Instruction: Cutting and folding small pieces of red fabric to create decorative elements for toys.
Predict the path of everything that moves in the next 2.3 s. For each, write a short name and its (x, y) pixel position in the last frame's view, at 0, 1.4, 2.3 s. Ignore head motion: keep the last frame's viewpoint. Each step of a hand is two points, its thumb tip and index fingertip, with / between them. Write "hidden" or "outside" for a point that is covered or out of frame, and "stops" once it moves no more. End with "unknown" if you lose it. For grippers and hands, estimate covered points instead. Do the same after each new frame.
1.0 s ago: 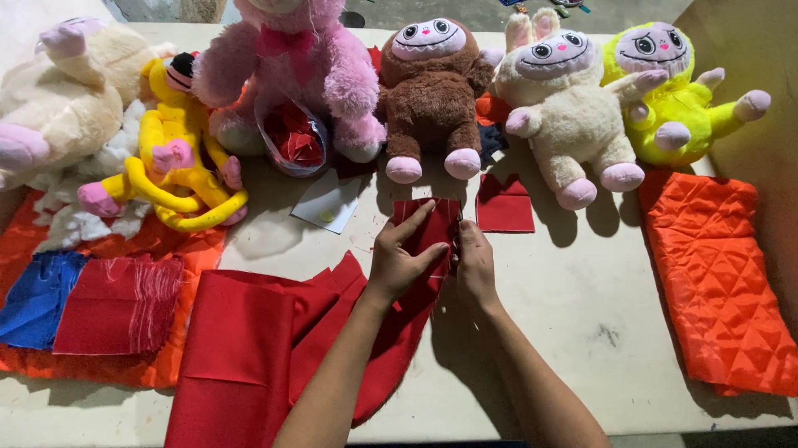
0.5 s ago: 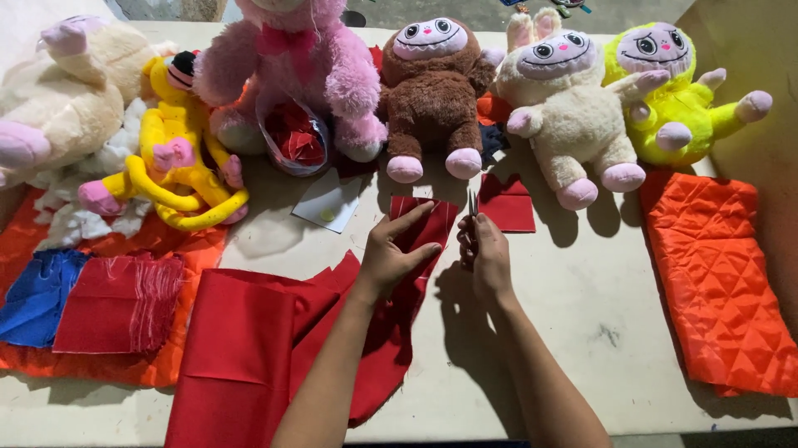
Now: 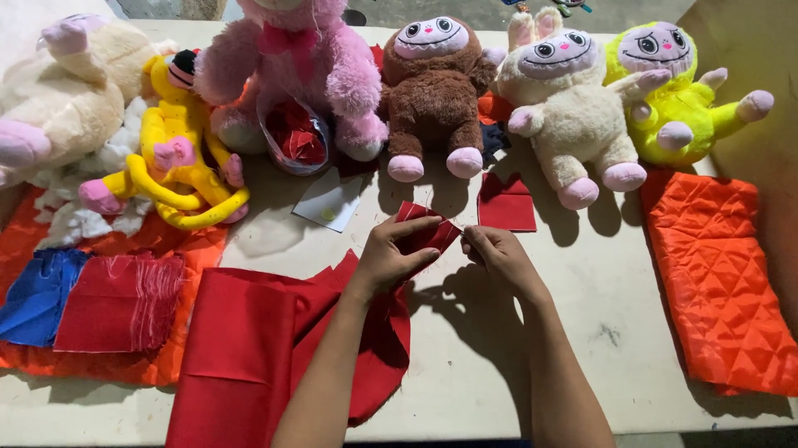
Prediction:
left hand: (442, 254)/(441, 215) (449, 263)/(450, 223) (441, 238)/(420, 185)
right hand: (469, 222)/(465, 253) (465, 221)/(461, 249) (465, 218)/(445, 238)

